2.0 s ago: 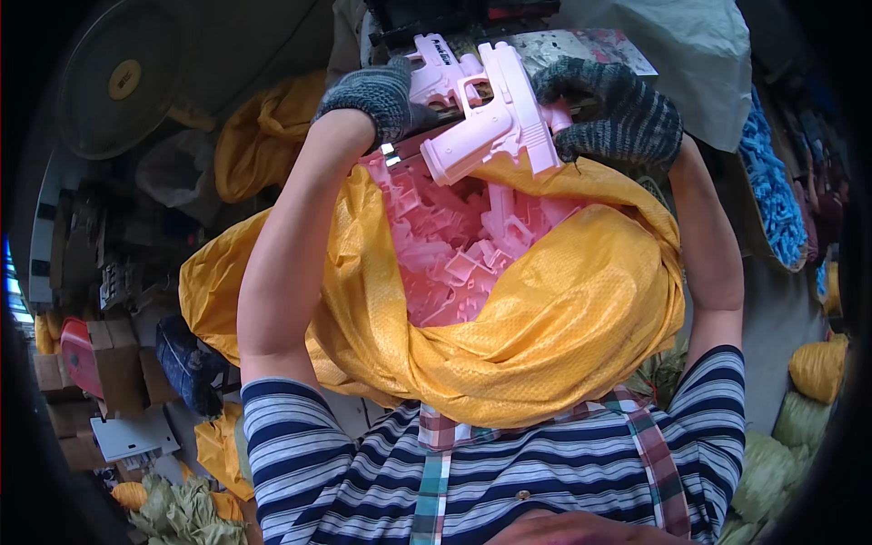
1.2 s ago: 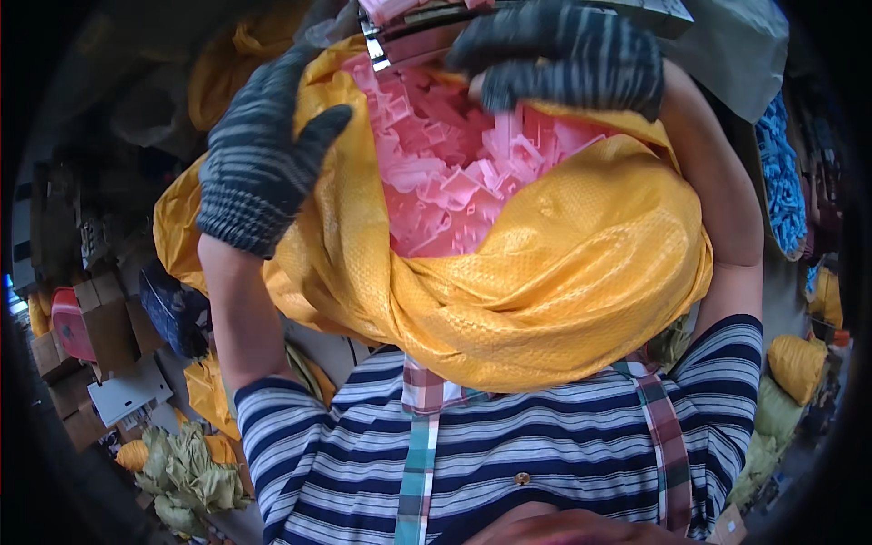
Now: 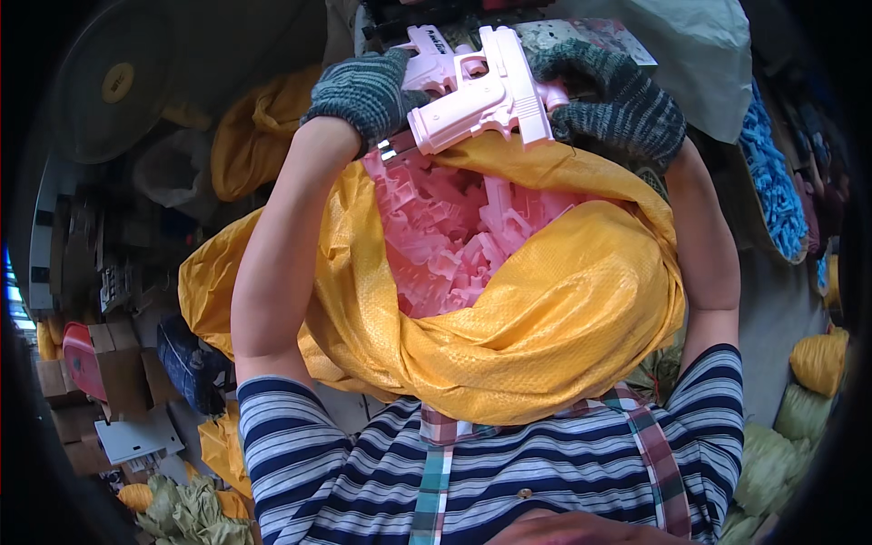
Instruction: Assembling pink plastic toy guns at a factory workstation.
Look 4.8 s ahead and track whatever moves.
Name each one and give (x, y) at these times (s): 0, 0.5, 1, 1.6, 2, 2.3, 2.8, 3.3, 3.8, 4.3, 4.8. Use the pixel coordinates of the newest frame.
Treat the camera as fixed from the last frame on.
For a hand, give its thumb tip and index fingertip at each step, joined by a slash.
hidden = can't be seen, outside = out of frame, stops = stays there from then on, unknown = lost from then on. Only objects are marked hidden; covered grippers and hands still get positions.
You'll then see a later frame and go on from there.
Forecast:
pink toy gun shell: (433, 65) (275, 232) hidden hidden hidden hidden hidden hidden hidden hidden hidden
pink toy gun shell: (488, 98) (438, 72) (432, 74) (416, 77) (416, 77) (416, 77) (373, 89) hidden hidden hidden hidden
pink toy gun shell: hidden hidden (446, 286) (437, 216) (432, 207) (448, 118) (486, 90) (417, 92) (426, 79) (434, 67) (441, 58)
pink toy gun shell: hidden hidden hidden hidden hidden hidden hidden hidden (402, 262) (386, 186) (495, 103)
left hand: (410, 102)/(404, 57) (256, 205)/(218, 169) (412, 389)/(443, 357) (439, 251)/(432, 199) (442, 254)/(449, 199) (410, 156)/(414, 95) (362, 131)/(331, 103) (411, 261)/(421, 221) (368, 296)/(357, 255) (350, 200)/(379, 194) (425, 96)/(404, 63)
right hand: (548, 119)/(540, 75) (482, 68)/(463, 44) (462, 310)/(446, 268) (470, 199)/(442, 185) (484, 201)/(459, 172) (507, 159)/(490, 102) (544, 101)/(523, 55) (475, 119)/(457, 96) (452, 252)/(431, 226) (462, 179)/(429, 143) (566, 135)/(550, 95)

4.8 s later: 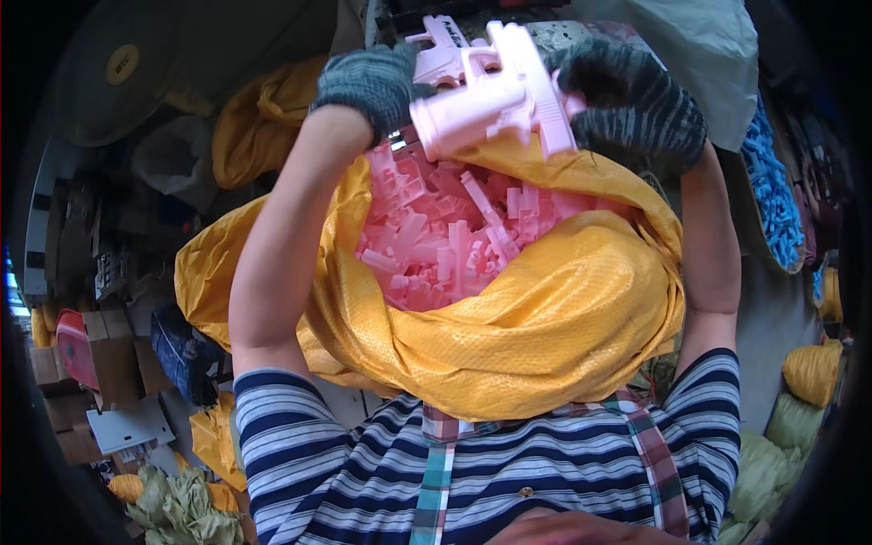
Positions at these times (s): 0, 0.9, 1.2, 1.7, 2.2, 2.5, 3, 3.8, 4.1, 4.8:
pink toy gun shell: (501, 98) (418, 94) (418, 94) (419, 80) (420, 69) (361, 90) hidden hidden hidden hidden
pink toy gun shell: hidden hidden (462, 239) (409, 170) (489, 151) (489, 83) (421, 94) (431, 80) stops
pink toy gun shell: hidden hidden hidden hidden hidden hidden hidden (445, 240) (433, 227) (464, 97)
left hand: (426, 92)/(405, 60) (433, 242)/(438, 185) (453, 235)/(460, 185) (350, 179)/(369, 165) (409, 101)/(384, 58) (347, 132)/(323, 94) (413, 295)/(421, 234) (372, 296)/(377, 259) (399, 274)/(400, 239) (405, 84)/(413, 77)
right hand: (569, 132)/(554, 92) (488, 254)/(474, 233) (488, 236)/(462, 224) (505, 178)/(485, 123) (549, 159)/(533, 121) (542, 105)/(524, 57) (472, 128)/(448, 108) (485, 172)/(463, 160) (504, 253)/(448, 246) (533, 125)/(518, 82)

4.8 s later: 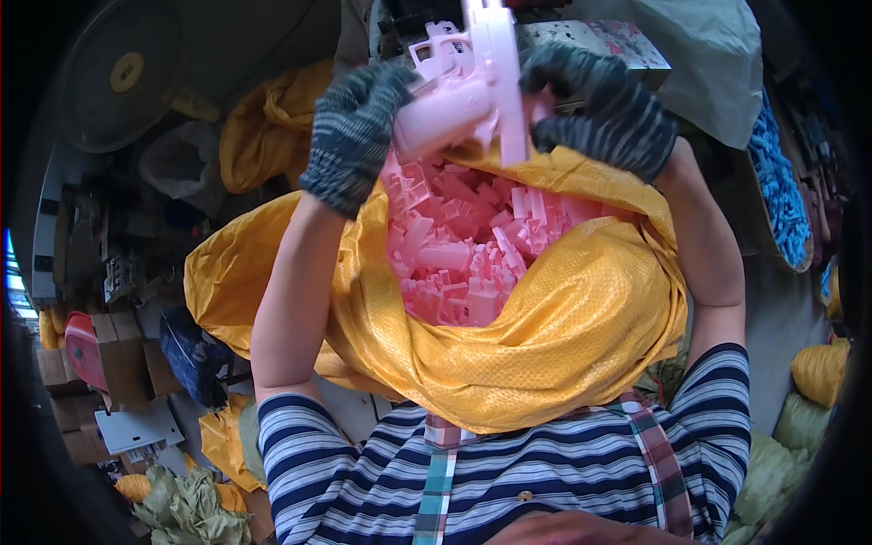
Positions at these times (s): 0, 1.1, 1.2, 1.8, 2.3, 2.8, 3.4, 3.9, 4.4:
pink toy gun shell: (474, 98) (425, 90) (425, 90) (437, 74) (446, 61) (248, 215) hidden hidden hidden
pink toy gun shell: hidden hidden hidden (431, 171) (507, 112) (446, 72) hidden hidden (434, 77)
pink toy gun shell: hidden hidden hidden hidden hidden hidden hidden (424, 170) (496, 134)
left hand: (414, 86)/(423, 79) (495, 366)/(535, 323) (498, 372)/(540, 341) (380, 185)/(391, 155) (425, 92)/(410, 53) (244, 231)/(206, 206) (479, 365)/(504, 331) (403, 225)/(384, 175) (425, 114)/(391, 58)
right hand: (542, 127)/(526, 84) (523, 209)/(503, 210) (528, 209)/(509, 210) (520, 183)/(484, 141) (576, 133)/(559, 96) (492, 71)/(470, 45) (521, 240)/(492, 233) (492, 177)/(468, 123) (555, 138)/(539, 103)

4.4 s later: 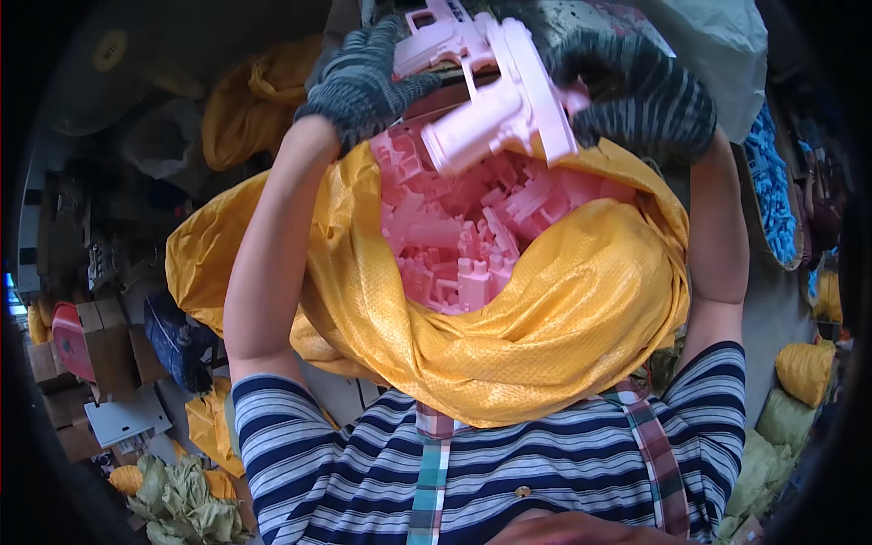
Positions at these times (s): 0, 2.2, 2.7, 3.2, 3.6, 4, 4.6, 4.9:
pink toy gun shell: (507, 102) (354, 73) (459, 22) (263, 230) hidden hidden hidden hidden
pink toy gun shell: hidden (437, 119) (539, 83) (452, 38) (439, 48) (422, 60) (396, 82) (396, 82)
pink toy gun shell: hidden hidden hidden hidden hidden (537, 199) (459, 134) (430, 124)
left hand: (430, 78)/(397, 18) (442, 206)/(445, 179) (438, 55)/(415, 13) (249, 213)/(210, 176) (470, 348)/(517, 313) (448, 283)/(464, 237) (398, 208)/(382, 140) (440, 167)/(434, 111)
right hand: (571, 112)/(557, 74) (535, 171)/(514, 146) (601, 132)/(587, 78) (500, 31)/(480, 6) (505, 218)/(471, 195) (517, 164)/(503, 150) (529, 118)/(502, 95) (516, 86)/(503, 12)

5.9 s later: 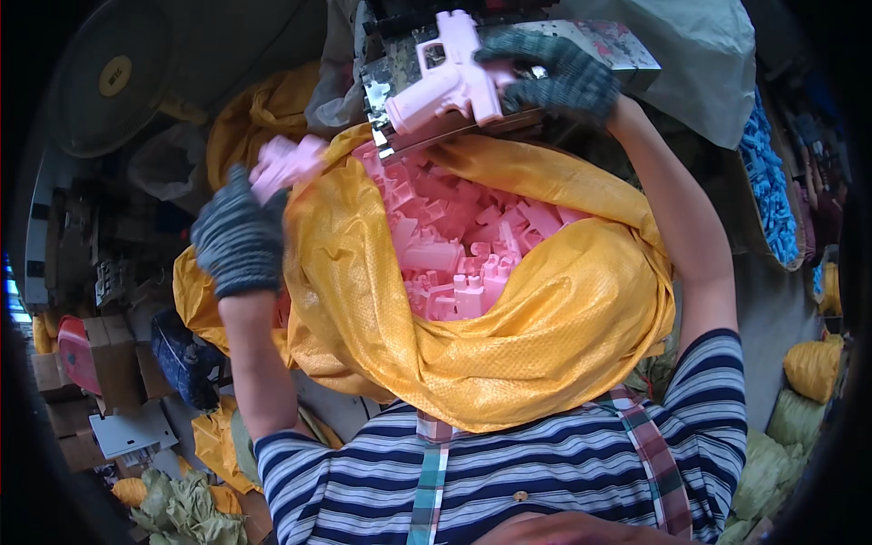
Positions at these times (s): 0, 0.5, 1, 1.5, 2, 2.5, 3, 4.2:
pink toy gun shell: (455, 79) (452, 78) (448, 76) (443, 73) (446, 60) (278, 208) hidden hidden
pink toy gun shell: hidden hidden (486, 217) (438, 172) (508, 114) (446, 72) hidden (448, 61)
left hand: (288, 190)/(250, 165) (476, 359)/(511, 303) (415, 253)/(411, 183) (383, 177)/(407, 156) (429, 82)/(409, 50) (252, 201)/(214, 166) (508, 373)/(535, 336) (435, 88)/(410, 44)
right hand: (505, 93)/(483, 54) (528, 220)/(490, 215) (540, 179)/(522, 166) (524, 178)/(504, 155) (566, 128)/(556, 98) (493, 70)/(476, 48) (536, 229)/(520, 201) (559, 158)/(546, 111)

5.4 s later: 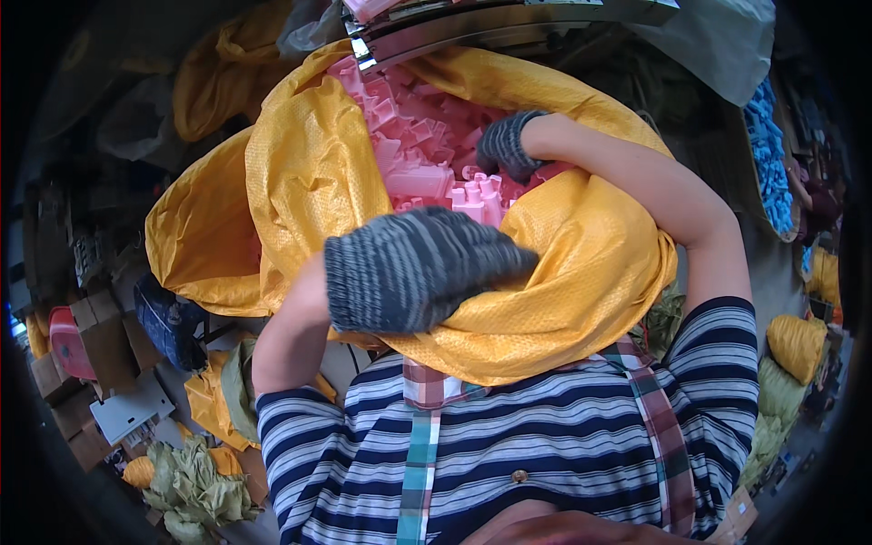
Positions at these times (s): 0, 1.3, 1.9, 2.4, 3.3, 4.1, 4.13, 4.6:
pink toy gun shell: (373, 8) (297, 23) hidden hidden hidden hidden hidden hidden
pink toy gun shell: hidden outside (382, 1) outside outside hidden hidden hidden
pink toy gun shell: hidden hidden hidden hidden (510, 54) outside outside hidden
left hand: (466, 281)/(511, 234) (288, 56)/(259, 22) (473, 266)/(499, 203) (401, 213)/(408, 145) outside (324, 134)/(298, 66) (373, 130)/(358, 57) (478, 283)/(507, 244)
right hand: (513, 171)/(480, 160) (533, 13)/outside (465, 128)/(445, 112) (508, 146)/(475, 139) (587, 80)/(567, 29) (484, 19)/outside (490, 46)/(465, 23) (497, 146)/(489, 132)

